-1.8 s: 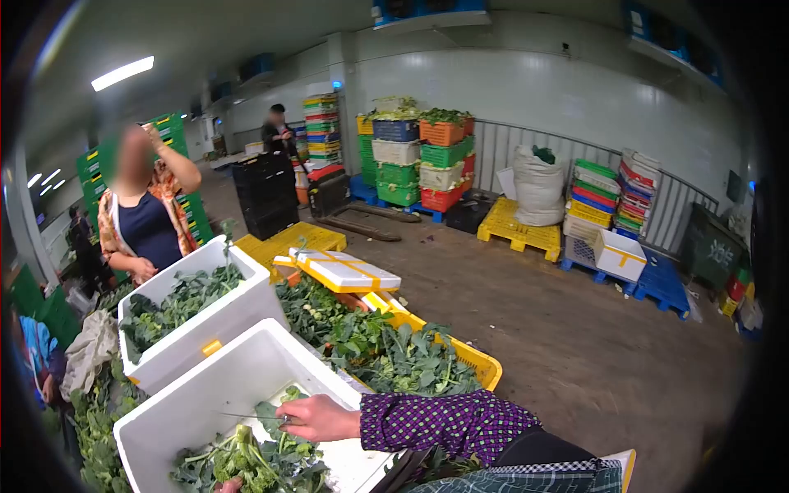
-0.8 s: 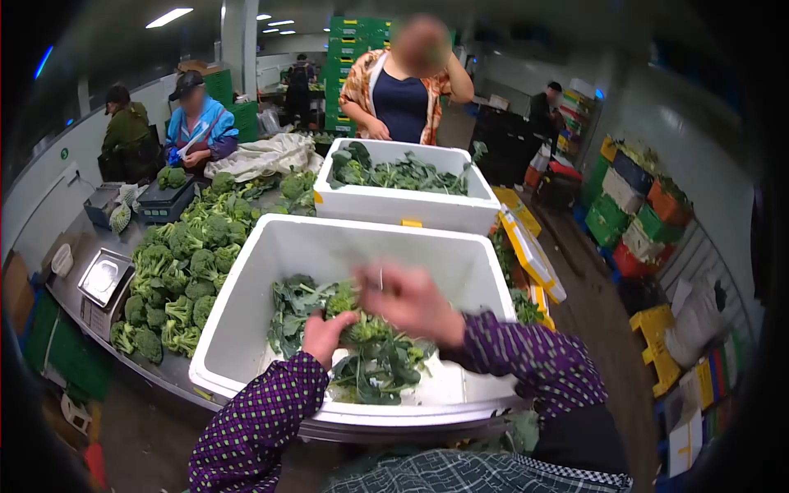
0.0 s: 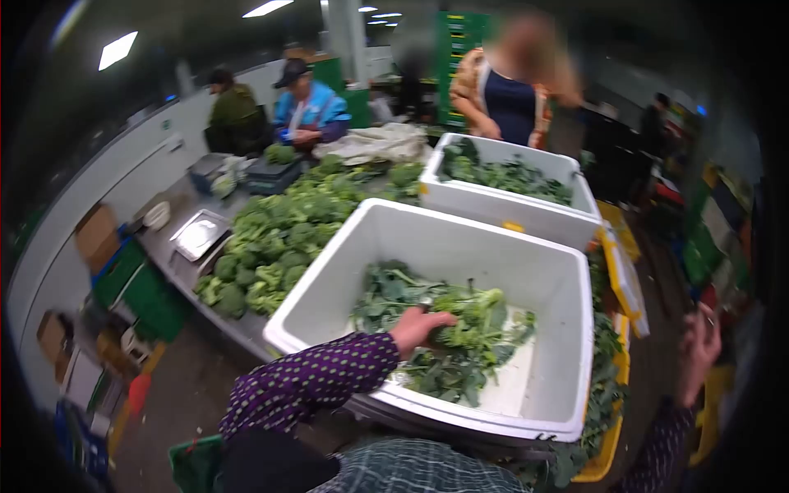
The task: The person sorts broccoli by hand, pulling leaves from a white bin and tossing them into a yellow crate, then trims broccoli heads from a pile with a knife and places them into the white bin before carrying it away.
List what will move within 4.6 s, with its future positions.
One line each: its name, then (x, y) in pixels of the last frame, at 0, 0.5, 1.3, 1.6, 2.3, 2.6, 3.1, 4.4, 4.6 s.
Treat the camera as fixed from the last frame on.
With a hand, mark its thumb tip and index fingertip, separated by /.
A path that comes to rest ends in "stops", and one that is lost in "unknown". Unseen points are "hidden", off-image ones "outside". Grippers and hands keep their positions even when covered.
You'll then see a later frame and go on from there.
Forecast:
curved knife with wooden handle: (708, 314) (510, 191) (527, 291) (580, 312) (657, 357) (649, 370) (663, 383) (639, 342) (649, 340)
large broccoli head: (466, 318) (451, 309) (456, 302) (542, 296) (644, 342) (640, 344) (657, 351) (606, 285) (624, 316)
left hand: (453, 320)/(440, 319) (442, 306)/(432, 304) (440, 303)/(441, 304) (526, 295)/(521, 288) (639, 345)/(633, 331) (630, 345)/(629, 334) (651, 345)/(645, 333) (600, 287)/(591, 275) (616, 318)/(608, 301)
right hand: (700, 318)/(702, 306) (515, 229)/(514, 217) (528, 322)/(534, 313) (578, 325)/(587, 313) (651, 365)/(659, 364) (644, 380)/(651, 379) (657, 386)/(666, 381) (632, 343)/(641, 332) (643, 343)/(653, 335)

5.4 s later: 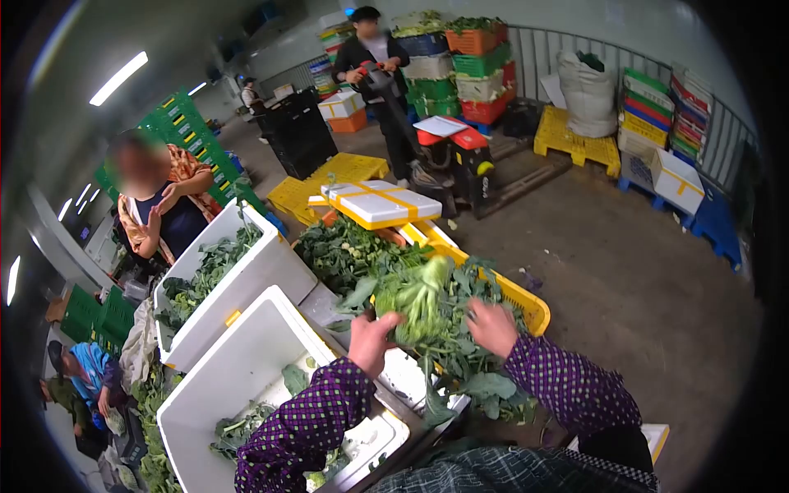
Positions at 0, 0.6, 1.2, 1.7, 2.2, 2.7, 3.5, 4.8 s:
curved knife with wooden handle: (407, 286) (452, 262) (444, 266) (265, 339) (193, 392) (178, 414) (199, 408) (206, 424)
large broccoli head: (414, 303) (416, 321) (310, 335) (224, 417) (215, 432) (207, 453) (216, 453) (193, 465)
small broccoli florets: hidden (417, 279) (417, 299) (258, 377) (233, 416) (214, 447) (197, 426) (194, 433)
left hand: (400, 324)/(395, 311) (413, 343)/(390, 285) (292, 350)/(299, 338) (243, 432)/(205, 418) outside/(164, 464) (155, 464)/(154, 449) (198, 490)/(168, 452) (197, 481)/(178, 457)
right hand: (467, 324)/(470, 310) (442, 301)/(440, 297) (429, 308)/(429, 311) (273, 380)/(277, 386) (212, 417)/(209, 429) (199, 442)/(197, 445) (206, 432)/(211, 433) (201, 439)/(209, 439)

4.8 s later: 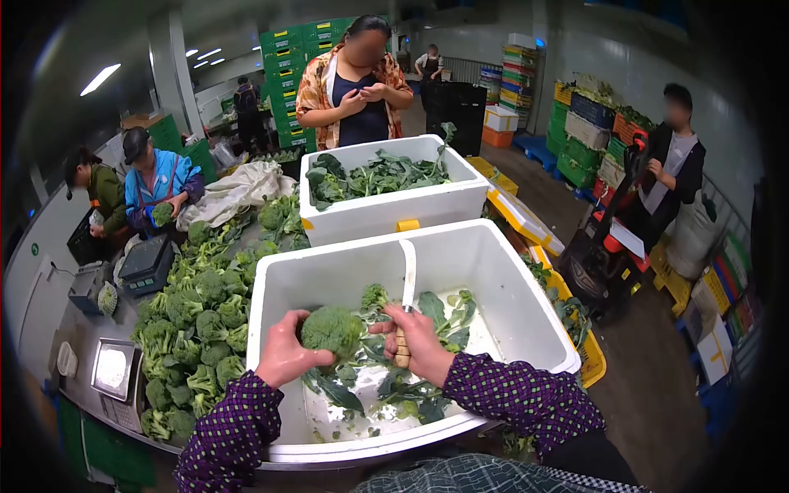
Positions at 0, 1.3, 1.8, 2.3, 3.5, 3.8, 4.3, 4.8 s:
curved knife with wooden handle: (408, 293) (390, 308) (391, 305) (393, 304) (370, 317) (373, 315) (536, 289) (559, 292)
large broccoli head: (333, 334) (192, 369) (208, 384) (191, 354) hidden hidden hidden hidden
small broccoli florets: (375, 298) (359, 323) (367, 317) (371, 314) (345, 332) (345, 337) (375, 310) hidden
left hand: (328, 355)/(309, 317) (177, 380)/(187, 371) (203, 391)/(210, 386) (186, 360)/(183, 353) (209, 326)/(213, 309) (327, 359)/(326, 316) (375, 321)/(372, 307) (448, 353)/(459, 351)
right hand: (389, 307)/(385, 313) (375, 327)/(376, 337) (378, 322)/(376, 330) (386, 315)/(382, 327) (361, 341)/(365, 348) (360, 343)/(362, 343) (526, 324)/(526, 307) (540, 326)/(540, 312)

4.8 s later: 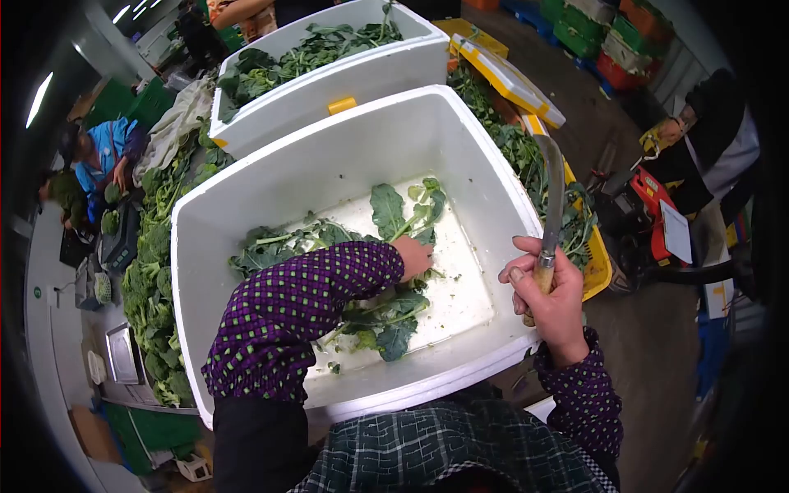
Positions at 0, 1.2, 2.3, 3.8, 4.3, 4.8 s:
curved knife with wooden handle: (552, 216) (557, 215) (572, 214) (567, 220) stops
small broccoli florets: hidden hidden (396, 179) (326, 266) (371, 350) (370, 343)
bunch of loose broccoli leaves: (376, 290) (389, 280) (375, 260) (353, 267) stops
left hand: (407, 269)/(422, 264) (423, 236)/(433, 228) (391, 191)/(402, 170) (323, 279)/(320, 261) (357, 357)/(369, 344) (354, 354)/(369, 340)

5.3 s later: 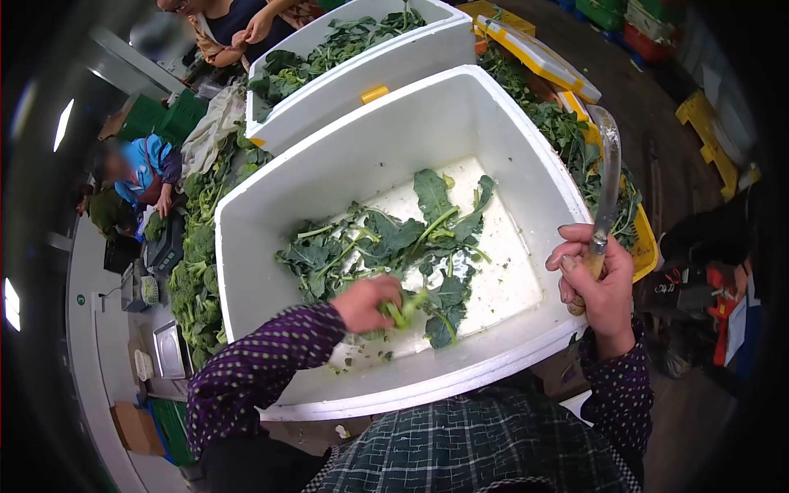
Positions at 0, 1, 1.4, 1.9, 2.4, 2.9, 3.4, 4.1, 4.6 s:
curved knife with wooden handle: (607, 197) (595, 200) (597, 202) (588, 211) (600, 208) (590, 202) (574, 212) (550, 226) (543, 216)
small broccoli florets: (401, 309) (418, 243) (425, 217) (350, 183) (309, 247) (232, 302) (246, 293) (187, 409) (272, 371)
left hand: (391, 322)/(399, 306) (437, 251)/(448, 226) (426, 228)/(426, 208) (345, 181)/(349, 153) (304, 243)/(303, 223) (224, 306)/(222, 282) (237, 298)/(238, 269) (181, 414)/(174, 399) (281, 373)/(266, 371)
right hand: (567, 259)/(566, 232) (564, 261)/(562, 236) (565, 263)/(561, 238) (559, 273)/(557, 248) (562, 279)/(560, 253) (557, 263)/(557, 240) (545, 275)/(553, 248) (550, 280)/(552, 257) (550, 268)/(552, 249)

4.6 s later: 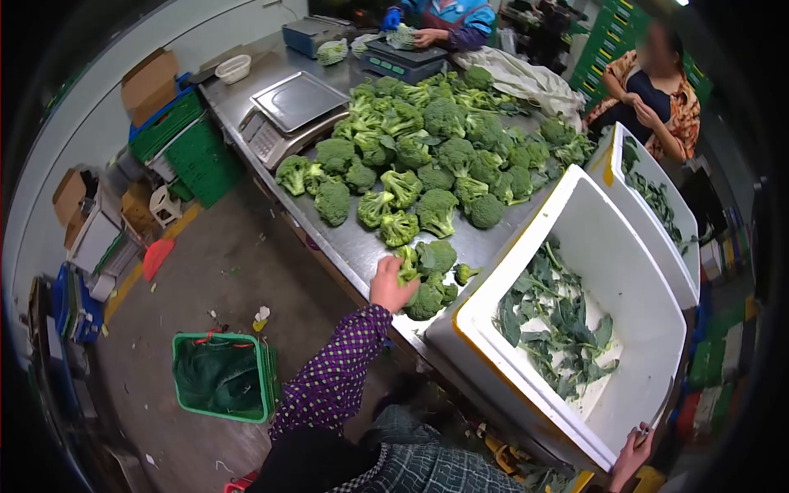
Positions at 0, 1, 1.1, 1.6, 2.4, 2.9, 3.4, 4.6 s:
curved knife with wooden handle: (657, 413) (659, 416) (660, 415) (677, 355) (669, 407) (665, 403) (666, 403) (669, 409)
bunch of loose broccoli leaves: (555, 318) (555, 318) (555, 318) (555, 318) (551, 330) (561, 355) (545, 377) (543, 368)
left hand: (414, 280)/(401, 258) (599, 285)/(601, 260) (618, 271)/(618, 247) (638, 282)/(632, 262) (553, 297)/(559, 257) (571, 366)/(563, 340) (579, 394)/(593, 379) (562, 359)/(551, 317)
right hand: (635, 434)/(641, 427) (640, 431)/(646, 428) (640, 427)/(646, 423) (645, 393)/(637, 390) (650, 421)/(652, 417) stops

